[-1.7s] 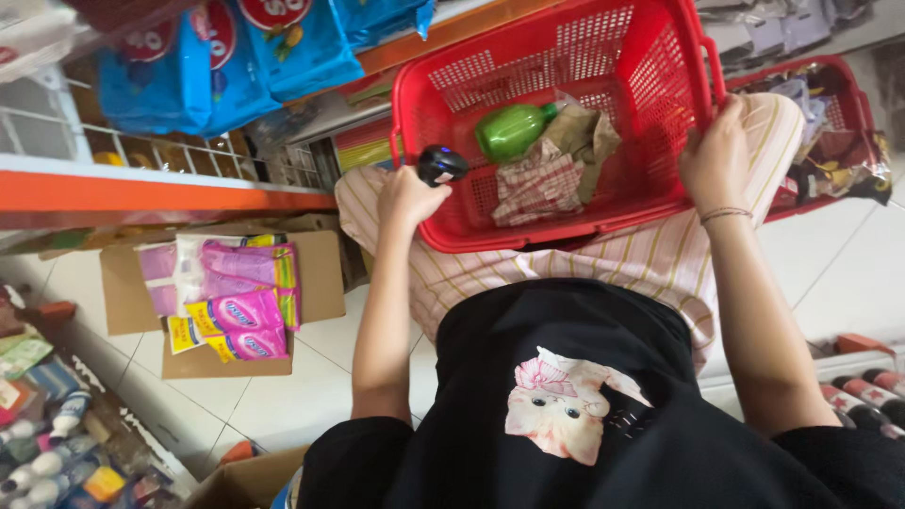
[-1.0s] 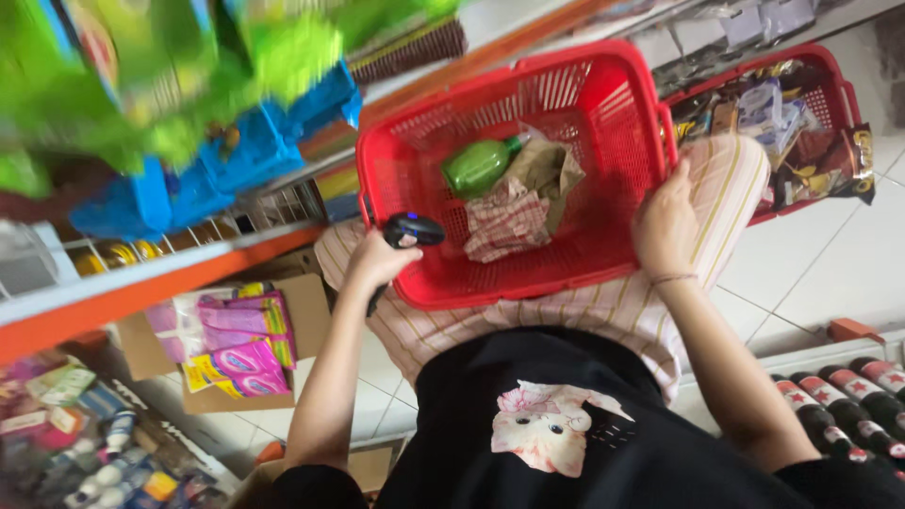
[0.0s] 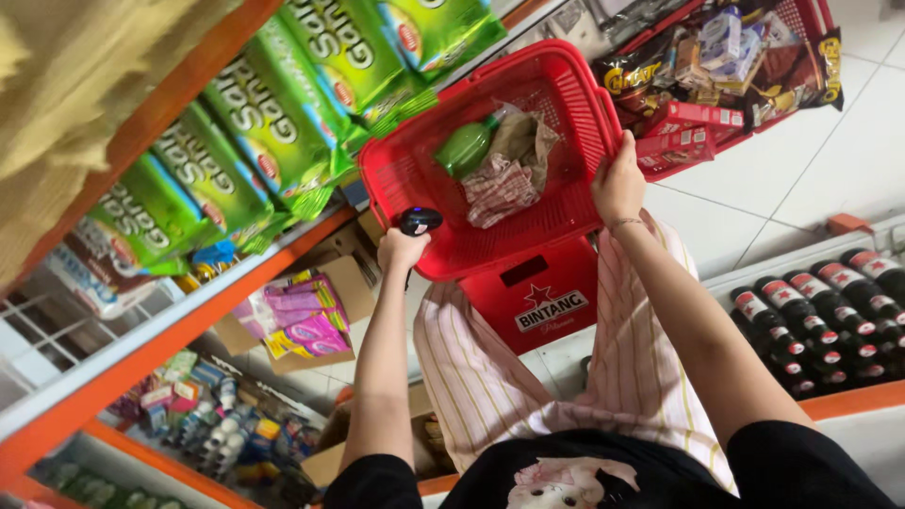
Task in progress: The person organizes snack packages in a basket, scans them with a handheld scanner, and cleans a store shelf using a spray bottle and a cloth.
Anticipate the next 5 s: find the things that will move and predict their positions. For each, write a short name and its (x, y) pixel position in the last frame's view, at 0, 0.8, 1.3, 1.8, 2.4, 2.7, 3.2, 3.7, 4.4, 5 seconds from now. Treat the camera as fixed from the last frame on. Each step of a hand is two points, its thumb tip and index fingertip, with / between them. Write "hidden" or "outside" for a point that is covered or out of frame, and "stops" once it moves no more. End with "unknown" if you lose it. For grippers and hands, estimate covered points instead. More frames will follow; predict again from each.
red plastic shopping basket: (492, 163) (504, 205) (535, 292) (540, 300) stops
black handheld barcode scanner: (417, 221) (411, 269) (459, 365) (481, 370) (506, 289) (507, 271) (534, 290) (553, 356) (692, 487) outside
green spray bottle: (465, 147) (465, 147) (465, 147) (465, 147) (465, 147) (465, 147) (514, 271) (538, 317) (681, 385) outside
red and white checked cloth: (498, 192) (498, 192) (498, 192) (498, 192) (498, 192) (551, 301) (562, 308) (619, 328) (797, 371) outside
olive green cloth: (523, 141) (523, 141) (523, 141) (523, 141) (523, 141) (563, 237) (546, 249) (572, 277) (704, 287) outside
left hand: (427, 237)/(410, 239) (420, 292)/(412, 281) (473, 384)/(452, 371) (495, 384)/(485, 376) (518, 304)/(500, 295) (519, 293)/(474, 272) (541, 312)/(538, 298) (579, 381)/(537, 346) outside/(701, 464) outside
right hand: (605, 159)/(630, 130) (639, 205)/(656, 180) (672, 261)/(686, 234) (661, 268)/(673, 238) (564, 291)/(560, 230) (555, 289)/(576, 217) (545, 268)/(540, 258) (590, 288)/(579, 304) (795, 331)/(730, 334) outside

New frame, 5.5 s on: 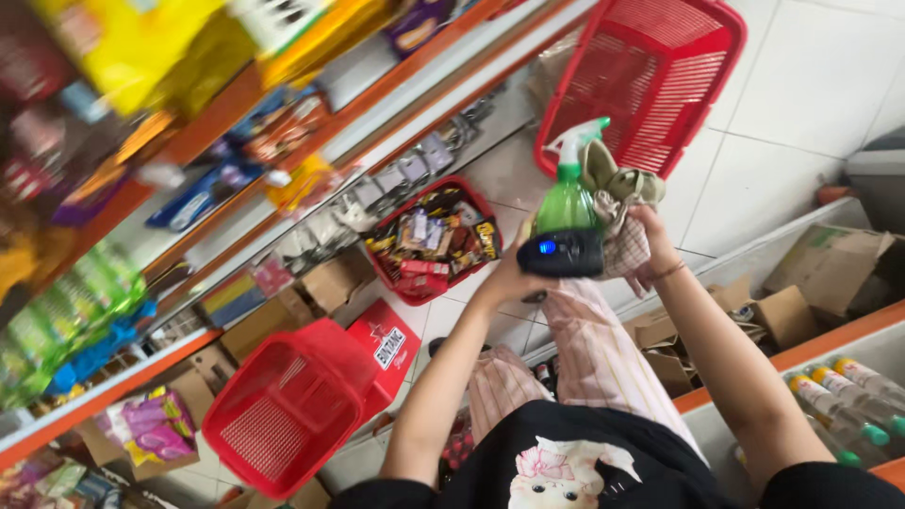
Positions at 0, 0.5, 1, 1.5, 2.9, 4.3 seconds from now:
red basket of snack packages: (431, 240) (431, 240) (431, 240) (431, 240) (441, 232) (412, 346)
black handheld barcode scanner: (560, 254) (602, 146) (579, 118) (560, 125) hidden hidden
green spray bottle: (568, 205) (629, 96) hidden hidden hidden hidden
red and white checked cloth: (625, 249) (631, 184) (616, 156) (587, 125) hidden hidden
olive green cloth: (622, 184) (642, 130) (654, 110) (605, 94) hidden hidden
left hand: (557, 285)/(536, 209) (602, 173)/(609, 151) (594, 135)/(577, 137) (572, 157)/(567, 122) (408, 270)/(404, 274) (386, 480)/(382, 478)
right hand: (636, 212)/(605, 210) (640, 144)/(629, 144) (639, 111)/(642, 108) (607, 126)/(619, 103) (465, 202)/(465, 200) (416, 224)/(426, 220)

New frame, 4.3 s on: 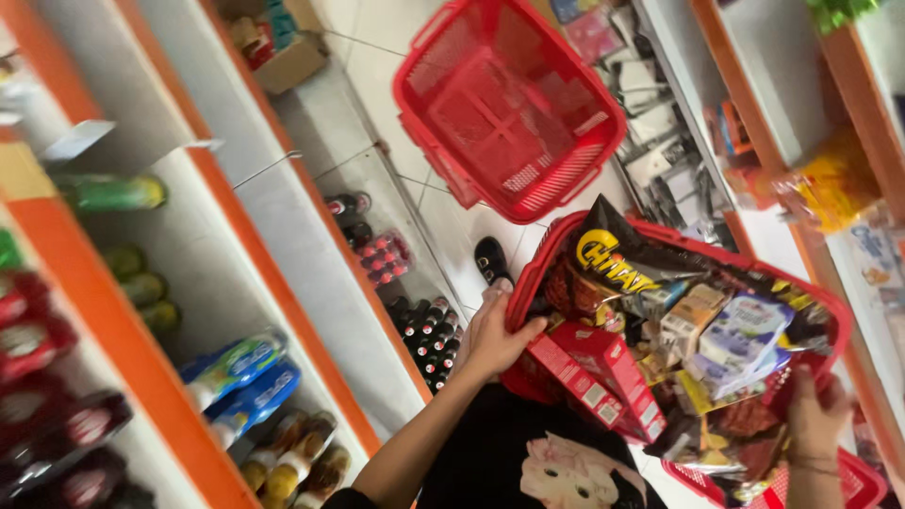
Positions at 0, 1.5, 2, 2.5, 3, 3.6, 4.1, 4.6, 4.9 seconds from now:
red basket of snack packages: (676, 346) (474, 103) (486, 119) (473, 109) (453, 101) (447, 104) (441, 104) (502, 79) (502, 79)
left hand: (541, 319)/(519, 295) (365, 205)/(367, 204) (366, 213)/(364, 204) (360, 206)/(361, 202) (353, 201)/(355, 193) (353, 208)/(355, 207) (339, 194)/(329, 196) (505, 129)/(489, 84) (656, 293)/(688, 266)
right hand: (802, 361)/(800, 369) (556, 13)/(553, 18) (568, 70)/(557, 80) (542, 53)/(527, 66) (558, 15)/(552, 3) (550, 12)/(544, 0) (556, 2)/outside (649, 94)/(659, 66) (698, 258)/(708, 242)

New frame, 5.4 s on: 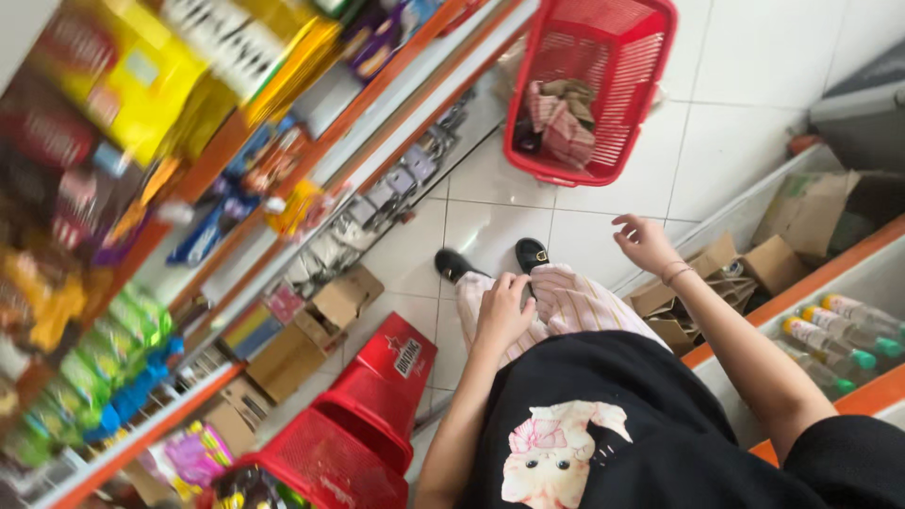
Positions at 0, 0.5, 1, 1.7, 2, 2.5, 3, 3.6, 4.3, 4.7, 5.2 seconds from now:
black handheld barcode scanner: (526, 139) (526, 139) (507, 149) (570, 111) (574, 110) (759, 236) outside outside outside outside outside
green spray bottle: hidden hidden hidden (566, 100) (609, 156) (700, 312) (707, 405) outside outside outside outside
red and white checked cloth: (560, 130) (560, 130) (547, 131) (586, 124) (631, 190) (747, 336) (686, 438) (503, 462) outside outside outside
olive green cloth: (571, 96) (571, 96) (574, 101) (603, 121) (620, 133) (764, 250) (838, 416) outside hidden hidden hidden
left hand: (532, 301)/(528, 281) (544, 151)/(546, 140) (533, 137)/(543, 126) (554, 118)/(575, 62) (564, 132)/(571, 112) (737, 239)/(723, 263) (863, 367)/(884, 387) outside outside outside outside
right hand: (616, 237)/(614, 225) (590, 143)/(608, 122) (555, 150)/(580, 116) (588, 135)/(582, 140) (628, 214)/(619, 190) (754, 328)/(766, 296) (736, 441)/(758, 425) (536, 504)/(559, 505) outside outside outside

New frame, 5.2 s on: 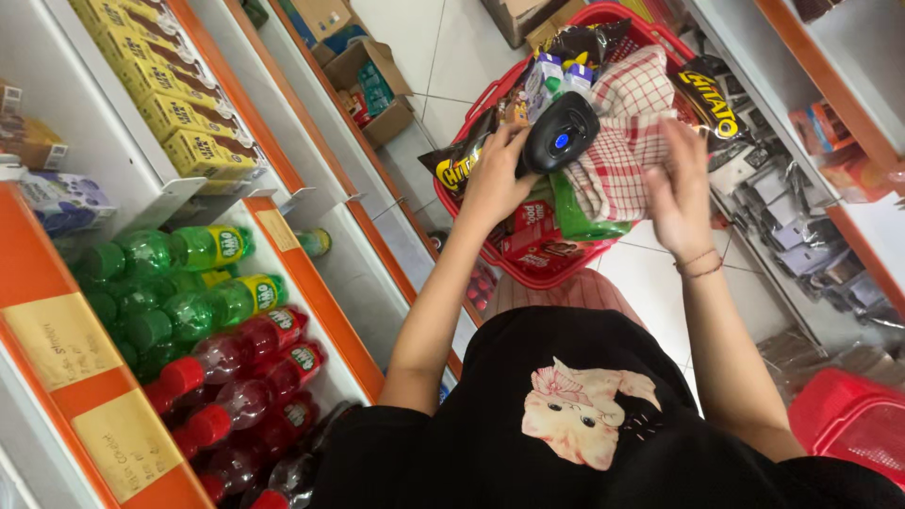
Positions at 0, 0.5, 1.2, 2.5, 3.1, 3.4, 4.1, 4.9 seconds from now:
black handheld barcode scanner: (560, 134) (556, 128) (564, 113) (567, 69) (573, 61) (574, 58) (607, 27) outside
left hand: (535, 173)/(532, 126) (535, 176)/(539, 120) (508, 136)/(536, 126) (513, 89)/(530, 92) (520, 83)/(533, 84) (519, 77)/(535, 80) (548, 47)/(571, 54) outside/(669, 7)
right hand: (650, 169)/(670, 121) (624, 180)/(624, 149) (612, 144)/(640, 107) (606, 123)/(628, 102) (609, 118)/(626, 103) (615, 87)/(634, 92) (573, 121)/(611, 147) (515, 172)/(521, 210)

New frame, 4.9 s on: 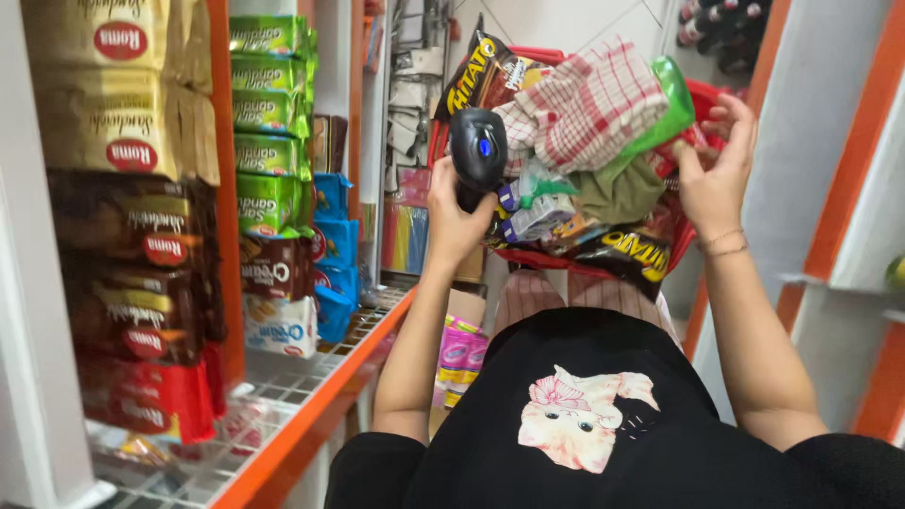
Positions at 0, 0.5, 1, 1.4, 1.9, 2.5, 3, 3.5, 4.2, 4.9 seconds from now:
black handheld barcode scanner: (478, 147) (672, 243) (706, 169) (685, 176) (683, 174) (672, 175) (572, 120) stops
green spray bottle: (662, 113) (662, 113) (662, 113) (662, 113) (608, 86) (523, 48) (490, 137) (567, 266) outside outside
red and white checked cloth: (587, 107) (587, 107) (567, 116) (477, 119) (453, 138) stops
left hand: (493, 196)/(478, 161) (615, 320)/(627, 273) (581, 168)/(589, 85) (439, 141)/(444, 131) (542, 159)/(526, 87) (460, 147)/(447, 128) (408, 207)/(398, 189) (488, 224)/(484, 196) outside outside
right hand: (676, 147)/(716, 99) (654, 262)/(670, 241) (668, 200)/(749, 164) (658, 212)/(715, 170) (667, 206)/(720, 161) (643, 206)/(715, 170) (561, 161)/(616, 114) (555, 250)/(606, 175) (669, 491)/(787, 472) outside

